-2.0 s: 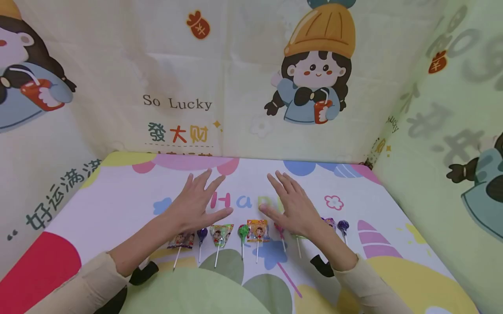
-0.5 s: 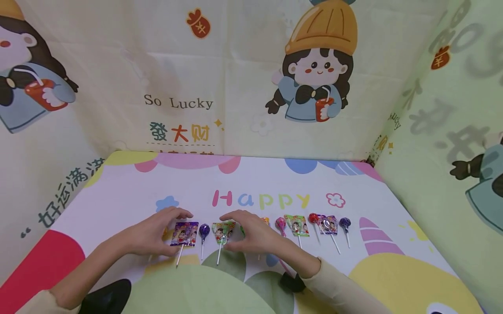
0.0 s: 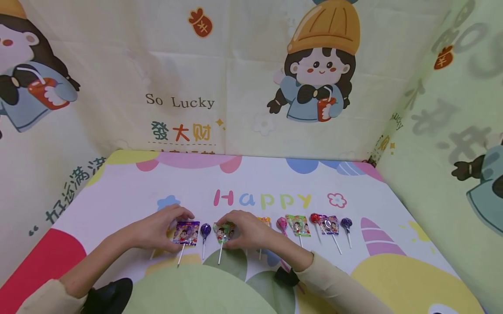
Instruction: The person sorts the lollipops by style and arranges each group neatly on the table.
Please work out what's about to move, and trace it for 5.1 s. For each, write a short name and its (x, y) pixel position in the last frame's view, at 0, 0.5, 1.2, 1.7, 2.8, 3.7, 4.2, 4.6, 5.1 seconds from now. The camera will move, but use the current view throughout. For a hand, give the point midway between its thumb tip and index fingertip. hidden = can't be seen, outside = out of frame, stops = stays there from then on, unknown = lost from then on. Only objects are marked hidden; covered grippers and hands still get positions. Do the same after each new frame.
purple flat-packet lollipop: (186, 235) (187, 233) (187, 233) (188, 233) (180, 210) (179, 187) stops
left hand: (186, 236) (187, 238) (187, 239) (187, 240) (180, 216) (179, 191) stops

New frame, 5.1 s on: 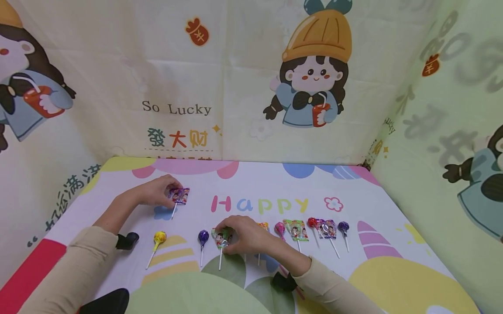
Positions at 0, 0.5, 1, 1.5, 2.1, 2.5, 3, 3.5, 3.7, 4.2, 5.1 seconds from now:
green flat-packet lollipop: (223, 238) (222, 223) (215, 204) (206, 196) (201, 196) stops
right hand: (218, 244) (217, 228) (209, 208) (200, 201) (195, 199) (194, 199) (194, 199) (200, 195) (205, 196) (213, 207) (237, 225)

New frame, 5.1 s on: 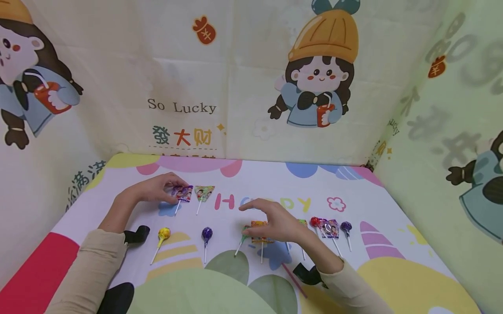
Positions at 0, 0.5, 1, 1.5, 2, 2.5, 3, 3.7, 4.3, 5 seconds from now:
orange flat-packet lollipop: (261, 231) (261, 231) (262, 231) (261, 231) (260, 232) (262, 232) (262, 233) (264, 232) (261, 219) (242, 204)
right hand: (241, 224) (252, 229) (259, 234) (260, 236) (262, 236) (260, 236) (261, 237) (263, 233) (259, 219) (240, 204)

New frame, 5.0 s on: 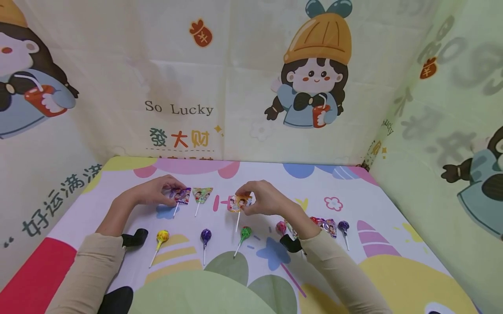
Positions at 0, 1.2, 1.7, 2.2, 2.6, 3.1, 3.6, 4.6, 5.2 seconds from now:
orange flat-packet lollipop: (240, 204) (225, 195) stops
right hand: (238, 205) (223, 194) (222, 195) (222, 195) (223, 195) (225, 196) (229, 198) (241, 211) (252, 219)

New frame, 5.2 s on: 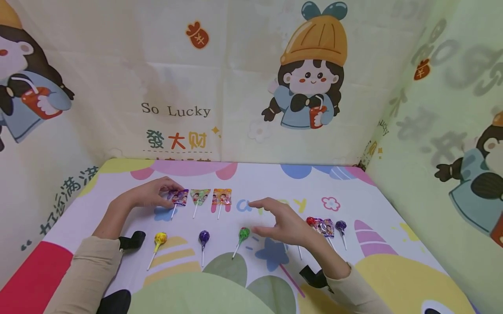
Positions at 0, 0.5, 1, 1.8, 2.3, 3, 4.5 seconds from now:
right hand: (250, 221) (253, 225) (266, 226) (289, 229) (296, 232) (295, 233) (291, 232)

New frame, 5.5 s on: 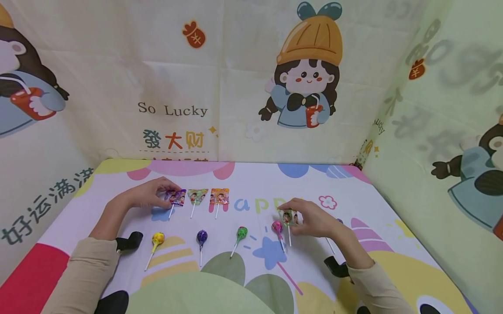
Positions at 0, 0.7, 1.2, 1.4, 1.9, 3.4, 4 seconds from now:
green flat-packet lollipop: (288, 218) (276, 210) (267, 205) (262, 203) (253, 198) (242, 196) (241, 197)
right hand: (286, 221) (270, 215) (261, 209) (257, 206) (247, 200) (235, 200) (237, 200)

